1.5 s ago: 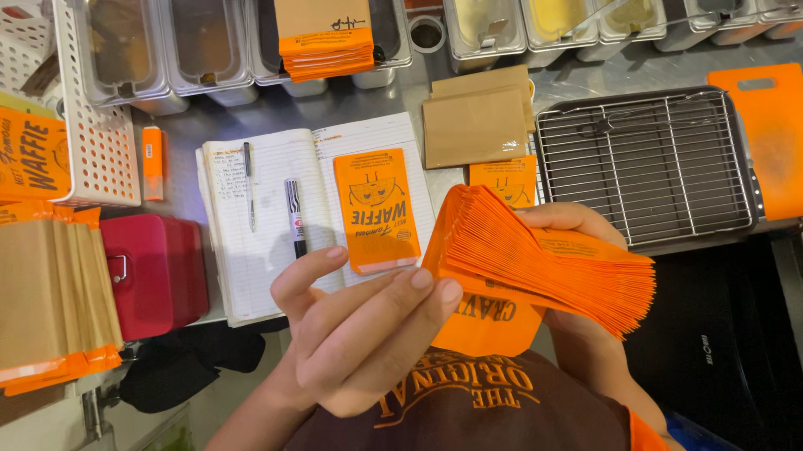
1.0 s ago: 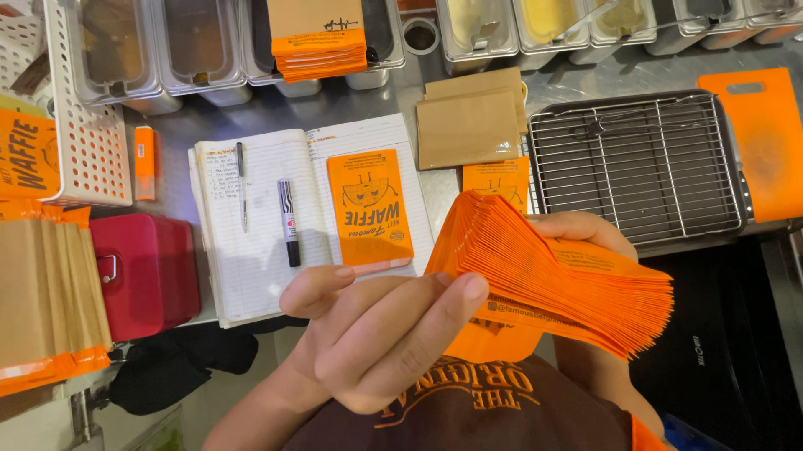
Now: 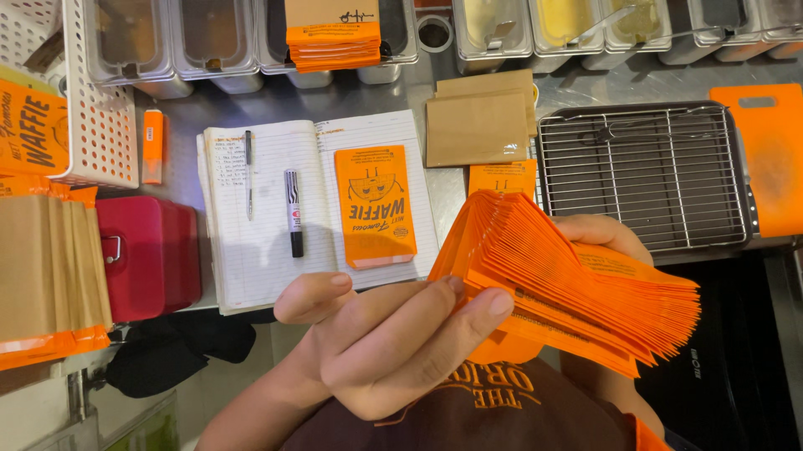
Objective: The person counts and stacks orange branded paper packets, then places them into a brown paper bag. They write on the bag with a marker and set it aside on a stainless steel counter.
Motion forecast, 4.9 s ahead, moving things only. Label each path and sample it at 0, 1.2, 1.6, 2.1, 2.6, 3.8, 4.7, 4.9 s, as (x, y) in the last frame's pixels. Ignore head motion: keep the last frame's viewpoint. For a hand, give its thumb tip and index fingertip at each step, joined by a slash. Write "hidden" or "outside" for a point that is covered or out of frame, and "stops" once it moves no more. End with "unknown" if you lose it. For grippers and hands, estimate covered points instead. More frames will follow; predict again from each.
thick stack of orange paper packets: (546, 278) (546, 275) (486, 237) (512, 235) (533, 228) (541, 227) (534, 229) (529, 229)
left hand: (462, 303)/(493, 304) (468, 292)/(499, 300) (452, 247)/(468, 219) (447, 308)/(480, 308) (466, 300)/(490, 309) (458, 298)/(505, 279) (451, 299)/(495, 276) (457, 290)/(477, 286)
right hand: (562, 223)/(509, 224) (533, 254)/(510, 216) (480, 264)/(571, 167) (511, 249)/(503, 230) (529, 257)/(519, 232) (541, 252)/(526, 233) (539, 248)/(523, 232) (519, 255)/(515, 231)

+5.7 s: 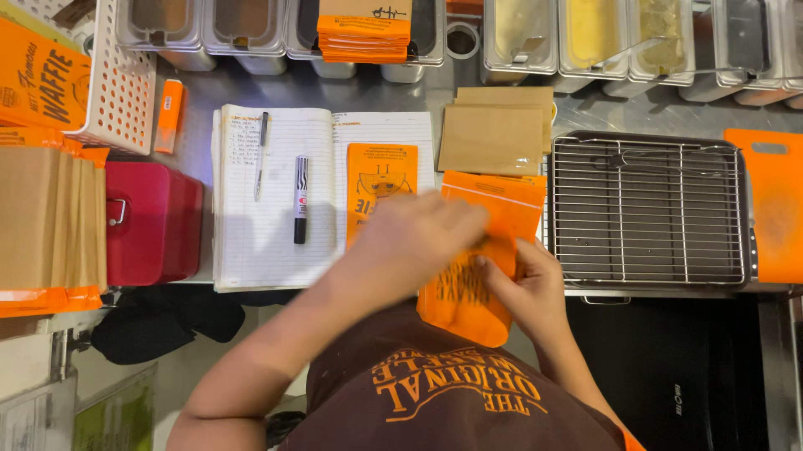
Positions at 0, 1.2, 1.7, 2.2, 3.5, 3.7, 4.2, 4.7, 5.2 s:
thick stack of orange paper packets: (483, 257) (487, 248) (506, 264) (524, 254) stops
small bundle of orange paper packets: (458, 238) (392, 190) stops
left hand: (470, 241)/(469, 229) (444, 277)/(456, 244) (436, 256)/(423, 207) (535, 301)/(584, 319) (562, 296)/(596, 334) (577, 326)/(589, 343) (548, 312)/(575, 330) (532, 316)/(582, 328) (537, 306)/(575, 324)
right hand: (483, 264)/(484, 247) (500, 254)/(550, 171) (528, 260)/(529, 232) (533, 267)/(527, 228) (519, 278)/(536, 230) (518, 275)/(530, 231) (520, 277)/(527, 237) (527, 273)/(519, 236) (526, 271)/(529, 231)

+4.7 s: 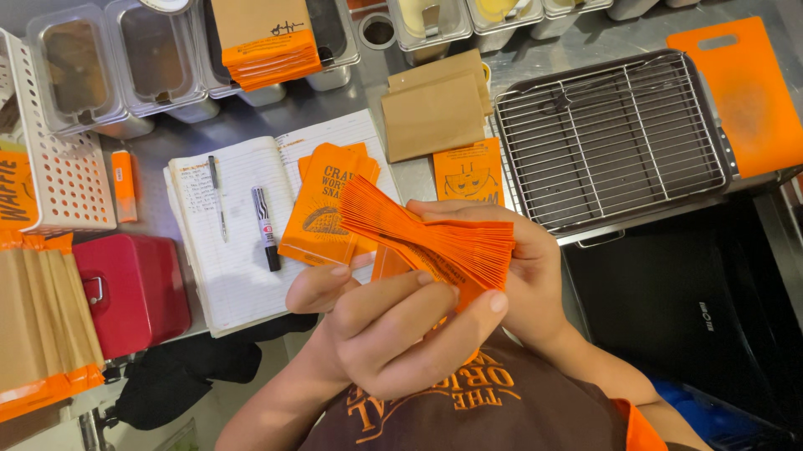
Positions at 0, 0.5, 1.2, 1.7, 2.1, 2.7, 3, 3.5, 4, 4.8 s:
thick stack of orange paper packets: (433, 244) (437, 244) (434, 243) (432, 242) (429, 241) (427, 241) (440, 236) (441, 215) (444, 216) (449, 216)
left hand: (463, 305)/(497, 310) (463, 294)/(490, 308) (464, 292)/(494, 298) (466, 291)/(468, 307) (463, 282)/(482, 294) (471, 280)/(468, 294) (456, 280)/(446, 272) (454, 311)/(474, 325) (451, 289)/(472, 296) (468, 305)/(496, 319)
right hand: (456, 260)/(442, 224) (456, 258)/(449, 218) (447, 268)/(441, 219) (447, 256)/(438, 217) (440, 275)/(438, 220) (441, 270)/(438, 221) (442, 242)/(440, 195) (452, 229)/(446, 203) (439, 254)/(436, 216) (444, 260)/(437, 221)

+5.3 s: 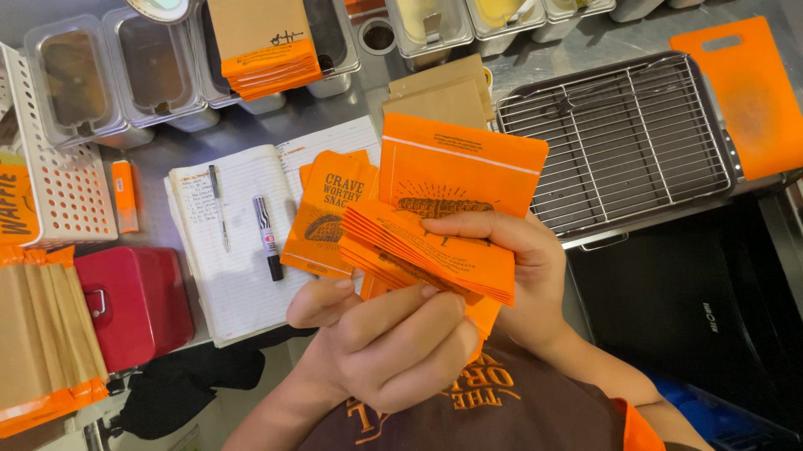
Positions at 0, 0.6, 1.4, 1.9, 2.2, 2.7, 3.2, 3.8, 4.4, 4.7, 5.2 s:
thick stack of orange paper packets: (445, 223) (449, 228) (446, 229) (449, 219) (473, 206) (472, 230) (444, 234) (434, 259) stops
small bundle of orange paper packets: hidden hidden hidden hidden (397, 280) (311, 238) (331, 226) stops
left hand: (464, 314)/(466, 329) (463, 311)/(499, 323) (454, 315)/(483, 325) (462, 297)/(465, 303) (476, 244)/(486, 220) (305, 190)/(318, 174) (399, 211)/(405, 186) (379, 247)/(362, 224) (459, 301)/(480, 328) (452, 318)/(465, 326) (448, 315)/(468, 316)
right hand: (436, 267)/(434, 227) (430, 289)/(433, 233) (436, 277)/(431, 235) (438, 266)/(436, 227) (468, 232)/(471, 227) (480, 223)/(471, 211) (459, 225)/(522, 155) (443, 253)/(435, 218) (448, 264)/(436, 227) stops

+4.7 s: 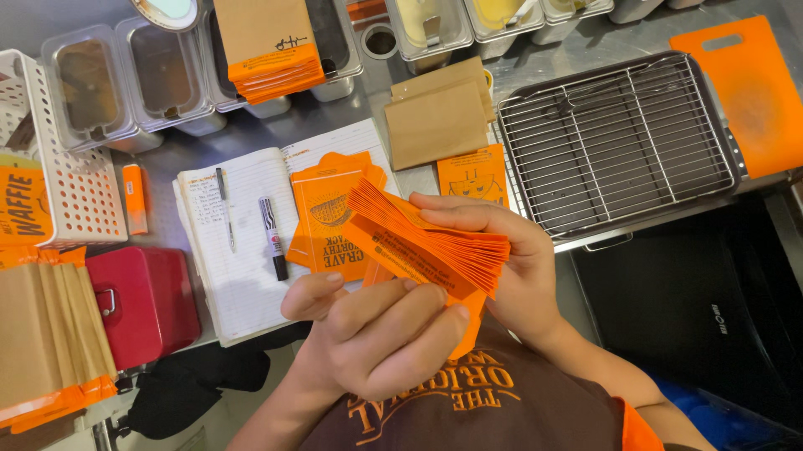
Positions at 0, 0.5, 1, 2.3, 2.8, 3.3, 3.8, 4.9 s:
thick stack of orange paper packets: (427, 251) (427, 250) (424, 249) (423, 246) (426, 223) (430, 221) (435, 218) (442, 225)
left hand: (448, 306)/(460, 311) (444, 303)/(463, 301) (454, 297)/(473, 294) (443, 291)/(467, 288) (437, 279)/(437, 280) (424, 285)/(446, 295) (435, 296)/(460, 304) (445, 305)/(470, 299)
right hand: (447, 252)/(432, 216) (447, 252)/(431, 219) (447, 256)/(430, 221) (446, 249)/(428, 220) (430, 250)/(451, 178) (428, 262)/(421, 224) (435, 261)/(424, 222) (435, 269)/(429, 230)

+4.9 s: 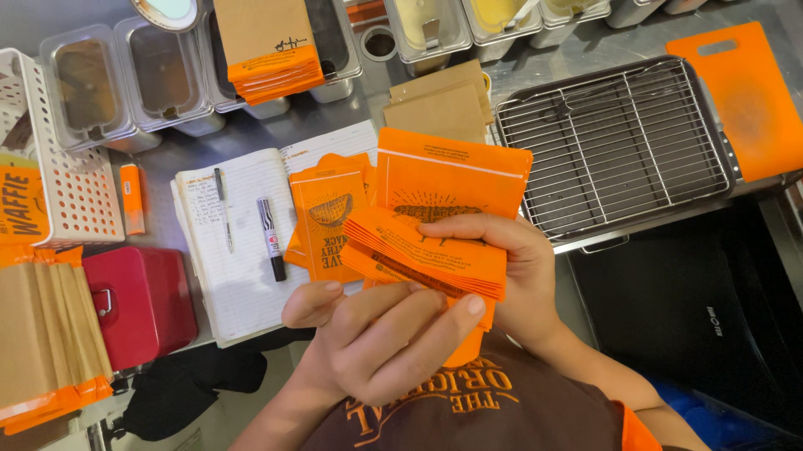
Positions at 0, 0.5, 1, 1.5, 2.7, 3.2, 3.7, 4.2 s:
thick stack of orange paper packets: (442, 228) (442, 228) (441, 230) (437, 219) (480, 235) (477, 216) (421, 243) (437, 257)
small bundle of orange paper packets: hidden hidden hidden (413, 267) (304, 184) (312, 232) stops
left hand: (445, 308)/(470, 303) (440, 311)/(451, 316) (436, 307)/(455, 307) (443, 282)/(449, 263) (234, 184)/(228, 164) (317, 297)/(297, 276) (381, 258)/(372, 228) (388, 254)/(371, 236)
right hand: (434, 272)/(429, 233) (434, 265)/(428, 233) (432, 272)/(428, 236) (439, 255)/(431, 230) (491, 217)/(484, 203) (490, 199)/(480, 183) (436, 233)/(498, 162) (451, 253)/(442, 218)

